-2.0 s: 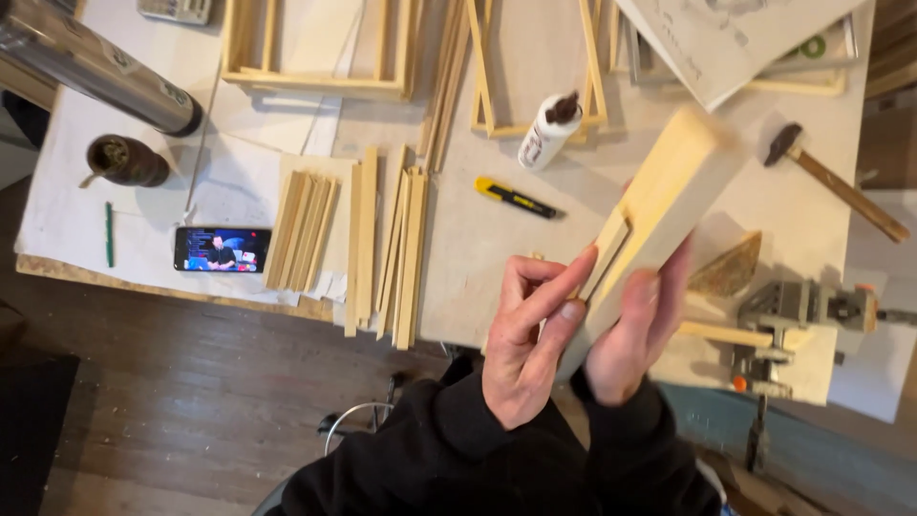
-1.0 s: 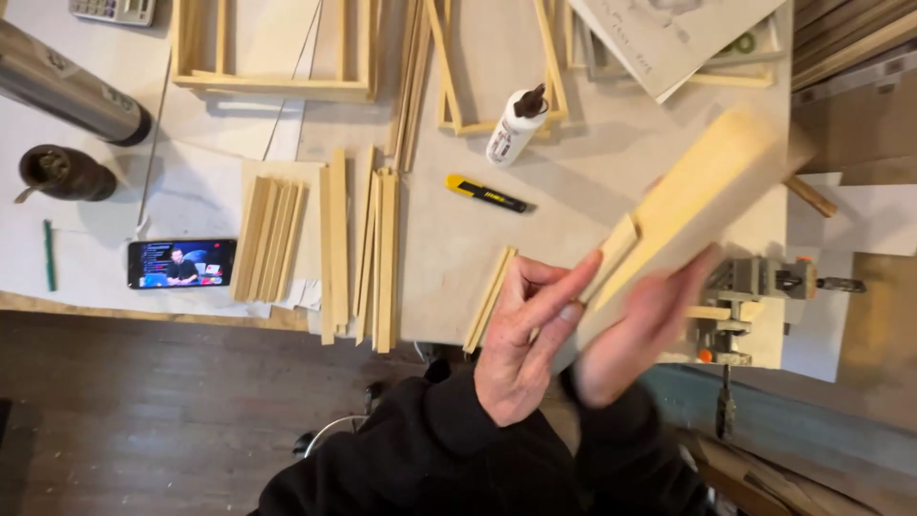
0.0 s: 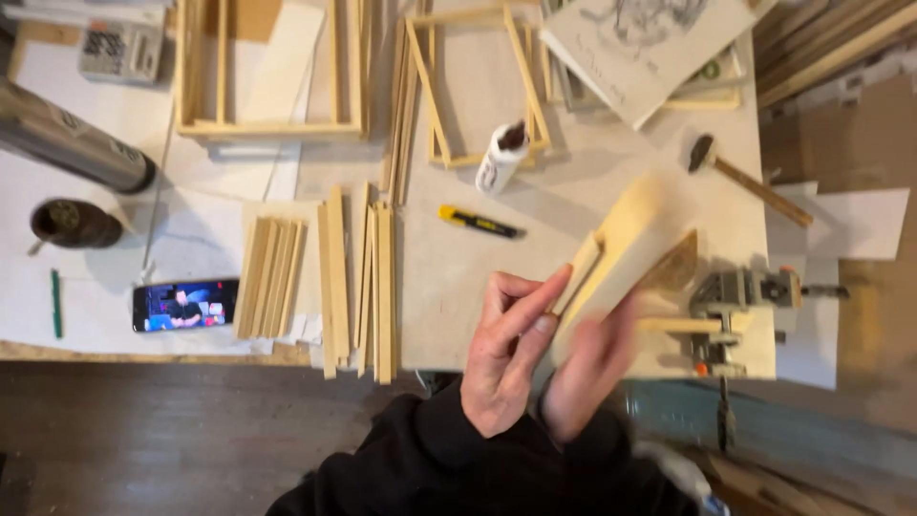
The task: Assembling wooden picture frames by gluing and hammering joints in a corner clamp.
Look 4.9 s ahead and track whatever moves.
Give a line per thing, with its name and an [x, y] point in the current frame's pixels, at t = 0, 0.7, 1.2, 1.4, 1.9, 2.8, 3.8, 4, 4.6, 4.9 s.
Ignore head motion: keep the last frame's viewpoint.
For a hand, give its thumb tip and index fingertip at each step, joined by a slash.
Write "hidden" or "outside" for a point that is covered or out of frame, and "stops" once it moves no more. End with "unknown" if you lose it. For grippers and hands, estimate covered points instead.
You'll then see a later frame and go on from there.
wooden sanding block: [609, 272] [564, 320] [761, 226] [706, 266] [445, 333] outside outside outside outside outside
long wooden frame strip: [560, 304] [546, 304] [547, 363] [547, 362] [342, 508] outside outside outside outside outside
left hand: [554, 324]/[568, 277] [542, 312]/[558, 263] [535, 317]/[563, 276] [530, 319]/[566, 274] outside/[323, 438] outside outside outside outside outside
right hand: [630, 302]/[647, 258] [558, 347]/[596, 298] [771, 251]/[820, 180] [721, 283]/[757, 219] [452, 351]/[457, 271] outside outside outside outside outside

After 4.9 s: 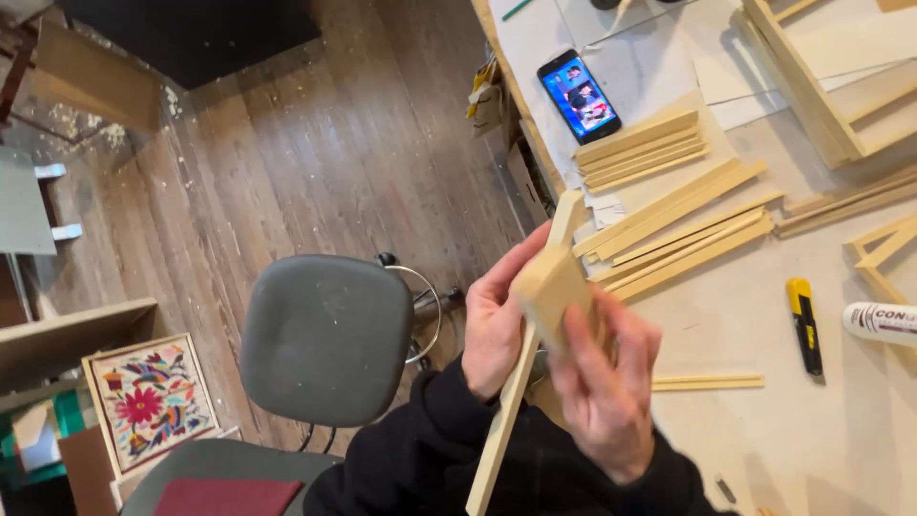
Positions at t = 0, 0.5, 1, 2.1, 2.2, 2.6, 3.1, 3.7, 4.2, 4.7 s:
wooden sanding block: [562, 304] [620, 157] [584, 292] [590, 300] [599, 300] [653, 246] [601, 318] [589, 306] [766, 243] [679, 318]
long wooden frame strip: [521, 358] [515, 352] [546, 327] [555, 327] [563, 327] [580, 338] [567, 338] [549, 334] [538, 362] [533, 371]
left hand: [535, 266]/[549, 226] [527, 281]/[537, 239] [549, 301]/[550, 268] [568, 305]/[570, 264] [571, 309]/[574, 269] [587, 323]/[595, 282] [575, 323]/[584, 283] [561, 319]/[567, 280] [516, 326]/[544, 286] [499, 351]/[549, 322]
right hand: [548, 346]/[566, 306] [604, 180]/[633, 126] [578, 311]/[614, 256] [597, 311]/[628, 255] [603, 304]/[630, 251] [647, 276]/[674, 218] [610, 325]/[643, 276] [599, 321]/[621, 267] [809, 241]/[835, 186] [685, 319]/[726, 262]

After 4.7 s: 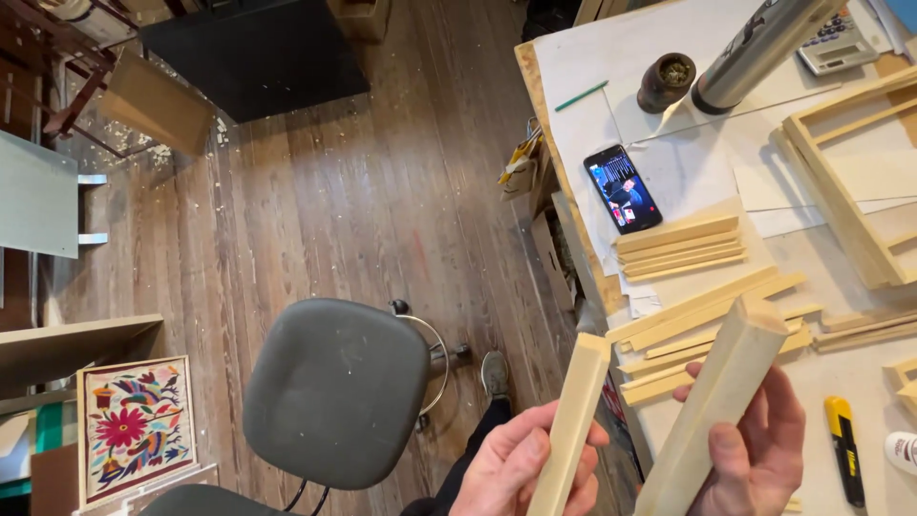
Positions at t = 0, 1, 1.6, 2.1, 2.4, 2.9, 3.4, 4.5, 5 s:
wooden sanding block: [712, 416] [597, 389] [600, 416] [605, 393] [601, 386] [630, 378] [719, 411] [620, 408] [642, 400]
long wooden frame strip: [563, 451] [556, 415] [558, 420] [561, 423] [564, 417] [585, 410] [593, 433] [584, 432] [595, 439]
left hand: [532, 426]/[581, 401] [558, 404]/[551, 350] [563, 404]/[556, 352] [567, 410]/[563, 359] [569, 404]/[570, 356] [581, 396]/[594, 360] [572, 414]/[612, 381] [582, 428]/[589, 385] [601, 429]/[607, 387]
right hand: [720, 419]/[761, 365] [572, 398]/[618, 346] [580, 425]/[613, 381] [589, 404]/[631, 355] [599, 397]/[635, 343] [638, 385]/[670, 339] [770, 407]/[776, 338] [644, 402]/[671, 334] [662, 418]/[694, 356]

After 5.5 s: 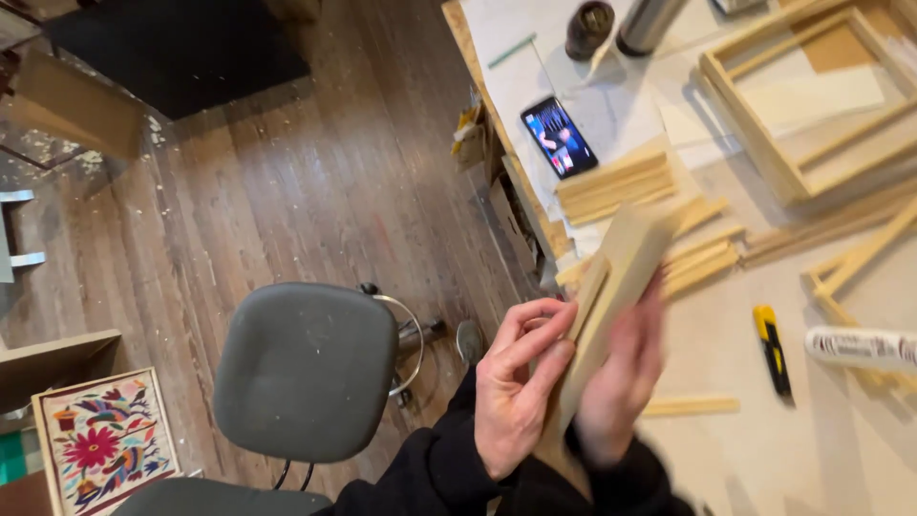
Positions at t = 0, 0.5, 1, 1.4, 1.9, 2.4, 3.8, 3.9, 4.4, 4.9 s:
wooden sanding block: [609, 308] [626, 288] [605, 324] [755, 268] [653, 326] [640, 335] outside [916, 490] outside outside
long wooden frame strip: [565, 358] [558, 365] [562, 357] [522, 366] [532, 356] [505, 338] [644, 336] [633, 341] [636, 322] [652, 325]
short wooden frame strip: [685, 407] [685, 407] [685, 407] [685, 407] [685, 407] [685, 407] [685, 407] [685, 407] [685, 407] [837, 409]
left hand: [562, 347]/[570, 310] [560, 356]/[572, 321] [556, 357]/[569, 318] [509, 329]/[529, 289] [503, 337]/[544, 299] [488, 256]/[510, 224] [670, 296]/[684, 284] [664, 307]/[678, 300] [646, 325]/[661, 306] [667, 332]/[685, 314]
right hand: [633, 303]/[658, 247] [640, 304]/[666, 243] [606, 330]/[639, 278] [809, 295]/[833, 234] [678, 325]/[700, 277] [670, 331]/[684, 285] outside outside [903, 477]/outside [671, 370]/[664, 393]

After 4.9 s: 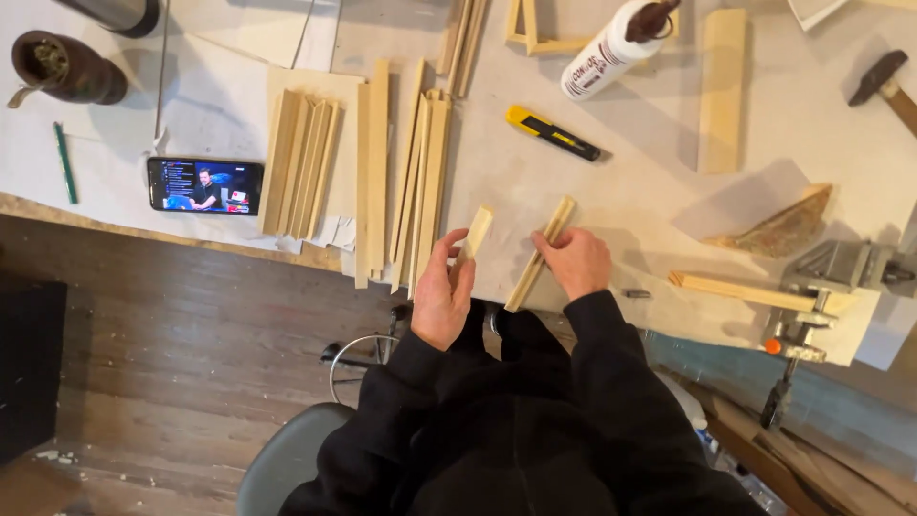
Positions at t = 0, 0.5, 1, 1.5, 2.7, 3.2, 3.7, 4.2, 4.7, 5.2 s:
long wooden frame strip: [458, 272] [497, 273] [532, 295] [551, 290] [554, 303] [519, 310] [442, 319] [416, 362] [448, 318] [487, 337]
short wooden frame strip: [540, 254] [594, 272] [634, 277] [704, 282] [748, 299] [690, 291] [537, 267] [501, 313] [541, 295] [605, 371]
white glue bottle with brown nozzle: [613, 50] [613, 50] [613, 50] [613, 50] [613, 50] [613, 50] [613, 50] [577, 67] [820, 61] outside
left hand: [470, 263]/[463, 232] [530, 256]/[540, 202] [575, 328]/[569, 230] [595, 304]/[622, 245] [603, 314]/[631, 263] [574, 308]/[601, 263] [495, 298]/[487, 254] [458, 335]/[446, 301] [499, 307]/[500, 261] [548, 343]/[576, 297]
right hand: [534, 238]/[555, 253] [556, 266]/[566, 266] [578, 271]/[577, 282] [642, 265]/[644, 243] [689, 271]/[730, 235] [667, 252]/[660, 237] [526, 270]/[515, 261] [617, 67]/[572, 35] [765, 122]/[809, 55] outside

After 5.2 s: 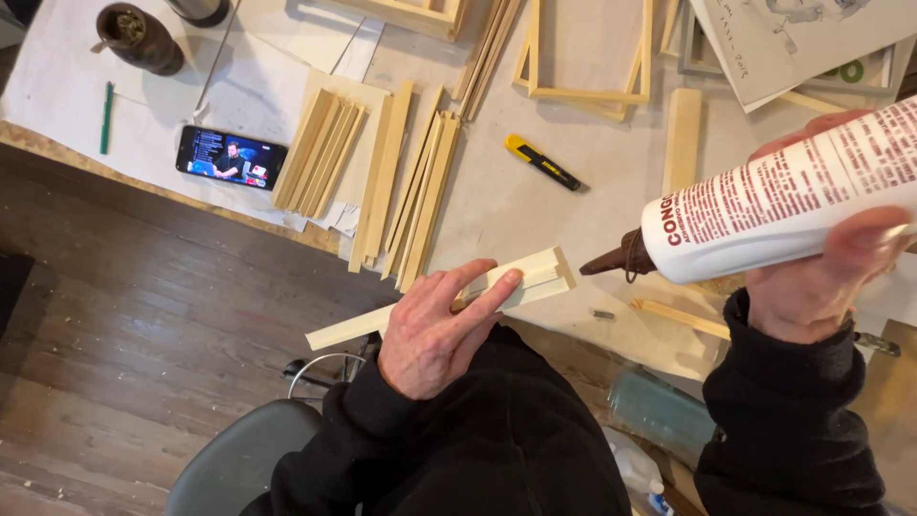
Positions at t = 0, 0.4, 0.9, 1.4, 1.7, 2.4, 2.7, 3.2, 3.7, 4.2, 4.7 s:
long wooden frame strip: [434, 301] [430, 306] [428, 305] [427, 305] [426, 307] [429, 311] [419, 326] [418, 333] [438, 291] [463, 289] [459, 292]
short wooden frame strip: [516, 294] [518, 303] [515, 303] [514, 305] [515, 307] [518, 310] [502, 315] [497, 312] [518, 292] [546, 303] [545, 309]
white glue bottle with brown nozzle: [788, 193] [766, 201] [756, 191] [751, 190] [752, 186] [806, 114] [648, 107] [607, 100] [595, 95] stops
left hand: [488, 318]/[514, 271] [487, 324]/[515, 278] [486, 325]/[513, 277] [485, 327]/[515, 280] [487, 328]/[515, 281] [489, 332]/[517, 288] [477, 343]/[502, 293] [473, 338]/[487, 288] [487, 320]/[512, 267] [508, 323]/[546, 274] [508, 330]/[545, 282]
right hand: [851, 235]/[833, 155] [842, 225]/[760, 185] [804, 211]/[822, 144] [790, 212]/[818, 136] [786, 212]/[805, 146] [893, 127]/[864, 75] [630, 150]/[640, 77] [575, 127]/[577, 125] [616, 261]/[589, 237] [636, 321]/[610, 303] [627, 289]/[608, 263]

